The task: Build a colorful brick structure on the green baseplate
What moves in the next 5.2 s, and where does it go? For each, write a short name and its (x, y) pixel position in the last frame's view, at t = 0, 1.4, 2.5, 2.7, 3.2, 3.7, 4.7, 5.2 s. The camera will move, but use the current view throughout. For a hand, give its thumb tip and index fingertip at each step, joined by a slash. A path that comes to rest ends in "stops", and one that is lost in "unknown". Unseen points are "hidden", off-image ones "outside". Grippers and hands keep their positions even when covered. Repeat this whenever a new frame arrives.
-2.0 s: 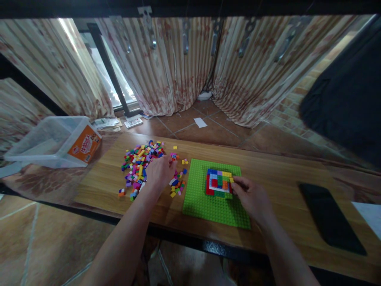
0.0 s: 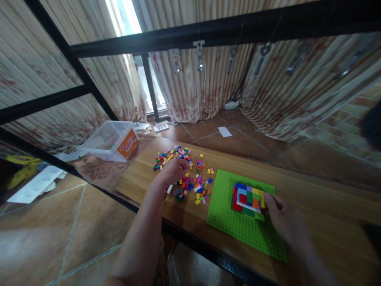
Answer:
left hand: (185, 171)/(189, 172) (171, 158)/(171, 156) (231, 189)/(229, 189) (229, 190)/(230, 191) (235, 193)/(237, 191) (234, 189)/(237, 192) (238, 191)/(236, 189) (222, 177)/(224, 179)

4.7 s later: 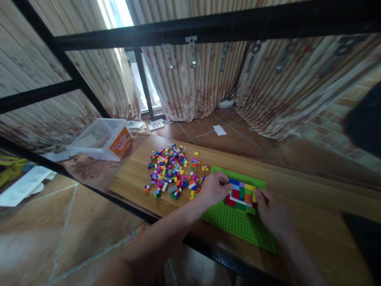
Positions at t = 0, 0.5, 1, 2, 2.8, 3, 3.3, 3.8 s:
left hand: (232, 187)/(230, 185) (216, 174)/(218, 176) (170, 171)/(173, 171) (178, 174)/(179, 174) (177, 166)/(181, 161) (178, 166)/(181, 162) (180, 166)/(181, 165) (186, 163)/(186, 168)

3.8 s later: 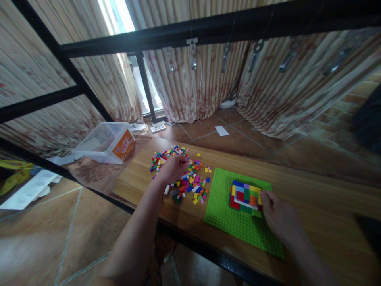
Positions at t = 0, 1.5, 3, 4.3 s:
left hand: (188, 165)/(188, 169) (206, 169)/(203, 173) (231, 193)/(235, 192) (237, 189)/(233, 192)
right hand: (261, 193)/(258, 195) (209, 189)/(206, 187) (236, 200)/(235, 203) (260, 196)/(256, 196)

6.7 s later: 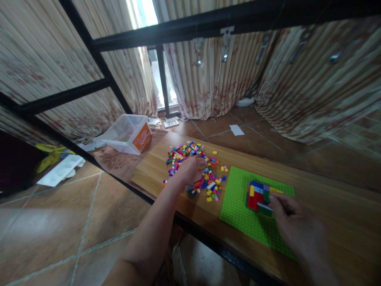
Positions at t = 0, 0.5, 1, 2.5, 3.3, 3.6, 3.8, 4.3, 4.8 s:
long light blue brick: hidden hidden (208, 172) (246, 187) (248, 186) (245, 186) (238, 177) (167, 143) (191, 152)
small dark blue brick: hidden hidden hidden (248, 196) (251, 195) (249, 196) (248, 196) (206, 167) hidden
left hand: (201, 171)/(208, 170) (203, 173)/(205, 172) (207, 177)/(207, 175) (255, 191)/(247, 187) (254, 190)/(248, 186) (254, 190)/(247, 187) (243, 179)/(238, 177) (171, 143)/(170, 142) (195, 157)/(195, 152)
right hand: (271, 198)/(269, 198) (270, 198)/(268, 198) (270, 197)/(268, 198) (254, 189)/(251, 197) (255, 188)/(249, 195) (247, 192)/(245, 197) (248, 191)/(244, 196) (207, 168)/(204, 169) (205, 168)/(203, 162)

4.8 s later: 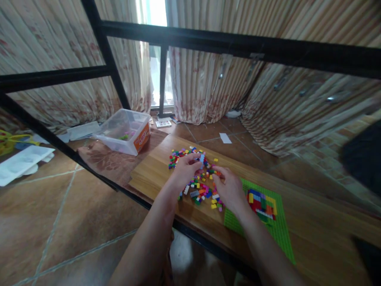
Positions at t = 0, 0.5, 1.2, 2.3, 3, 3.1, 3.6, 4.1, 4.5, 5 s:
long light blue brick: (202, 159) (263, 209) (272, 212) (272, 212) (272, 211) (272, 209) (274, 211) stops
left hand: (207, 165)/(205, 160) (276, 215)/(268, 207) (256, 201)/(254, 197) (252, 204)/(254, 203) (249, 203)/(252, 204) (249, 203)/(252, 205) stops
right hand: (212, 176)/(209, 169) (258, 218)/(258, 200) (272, 221)/(271, 204) (272, 220)/(268, 204) (269, 213)/(268, 203) (269, 211)/(268, 203) (275, 215)/(271, 206) (274, 211)/(271, 209) stops

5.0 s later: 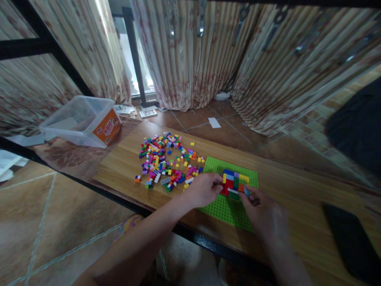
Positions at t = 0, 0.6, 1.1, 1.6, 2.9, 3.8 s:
left hand: (221, 188)/(224, 188) (220, 187)/(224, 188) (221, 189)/(223, 184) (219, 186)/(223, 183) (181, 172)/(182, 175) (242, 189)/(238, 188)
right hand: (241, 191)/(244, 189) (255, 187)/(251, 186) (244, 186)/(246, 185) (245, 186)/(244, 183) (253, 184)/(249, 182) (236, 198)/(235, 188)

